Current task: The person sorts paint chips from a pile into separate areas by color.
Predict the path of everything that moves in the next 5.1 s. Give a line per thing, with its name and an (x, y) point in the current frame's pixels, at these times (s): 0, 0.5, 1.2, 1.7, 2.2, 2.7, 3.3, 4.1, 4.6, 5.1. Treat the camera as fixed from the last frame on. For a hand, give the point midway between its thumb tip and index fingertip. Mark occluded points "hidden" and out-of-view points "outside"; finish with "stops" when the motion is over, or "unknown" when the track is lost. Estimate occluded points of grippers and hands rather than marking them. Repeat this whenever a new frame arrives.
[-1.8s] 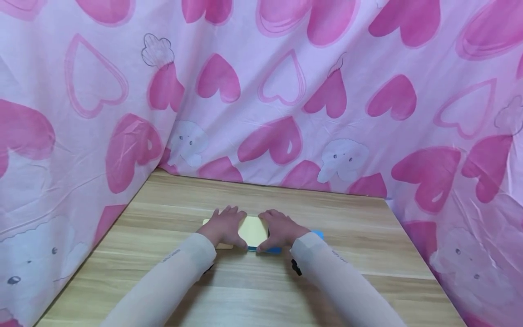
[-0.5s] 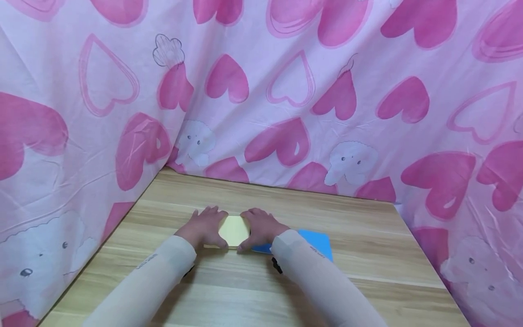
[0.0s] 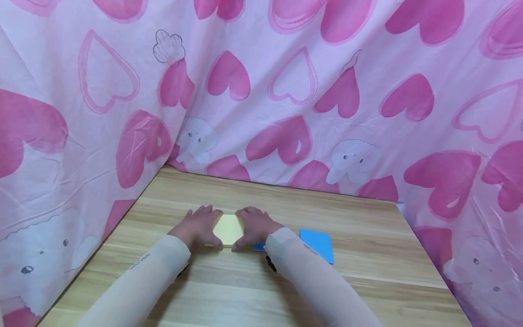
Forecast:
blue paint chip: (261, 245) (261, 245) (261, 245) (261, 245) (292, 235) (290, 235) (295, 232) (311, 235) (316, 238) (322, 240)
left hand: (221, 231) (218, 232) (227, 229) (247, 231) (264, 238) (265, 239) (271, 234) (291, 237) (299, 239) (307, 242)
right hand: (234, 232) (230, 234) (250, 231) (270, 232) (278, 239) (278, 241) (284, 237) (304, 240) (312, 243) (320, 246)

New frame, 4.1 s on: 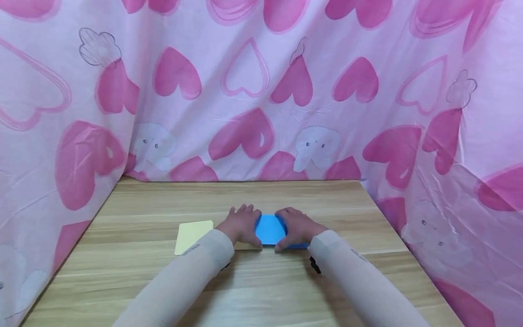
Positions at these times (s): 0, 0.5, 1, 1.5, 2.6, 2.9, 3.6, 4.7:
blue paint chip: (270, 229) (278, 230) (286, 231) (291, 232) (291, 226) stops
pale yellow paint chip: (244, 245) (244, 245) (244, 245) (244, 245) (238, 232) (237, 232) (219, 229) (197, 234)
left hand: (262, 231) (270, 232) (278, 233) (283, 234) (242, 235) (239, 235) (220, 231) (194, 234)
right hand: (275, 231) (283, 233) (291, 234) (295, 235) (253, 235) (252, 235) (234, 231) (213, 233)

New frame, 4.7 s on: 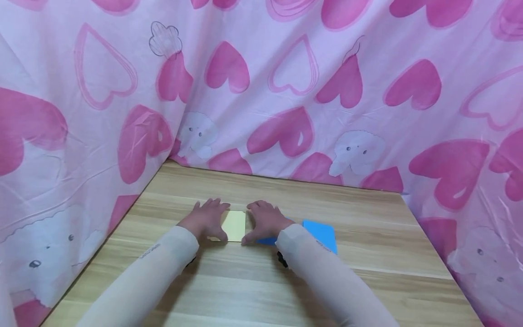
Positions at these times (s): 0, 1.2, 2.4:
pale yellow paint chip: (234, 225) (224, 221) (224, 221)
blue paint chip: (266, 241) (276, 228) (291, 224)
left hand: (228, 224) (266, 227) (283, 226)
right hand: (245, 225) (279, 230) (295, 226)

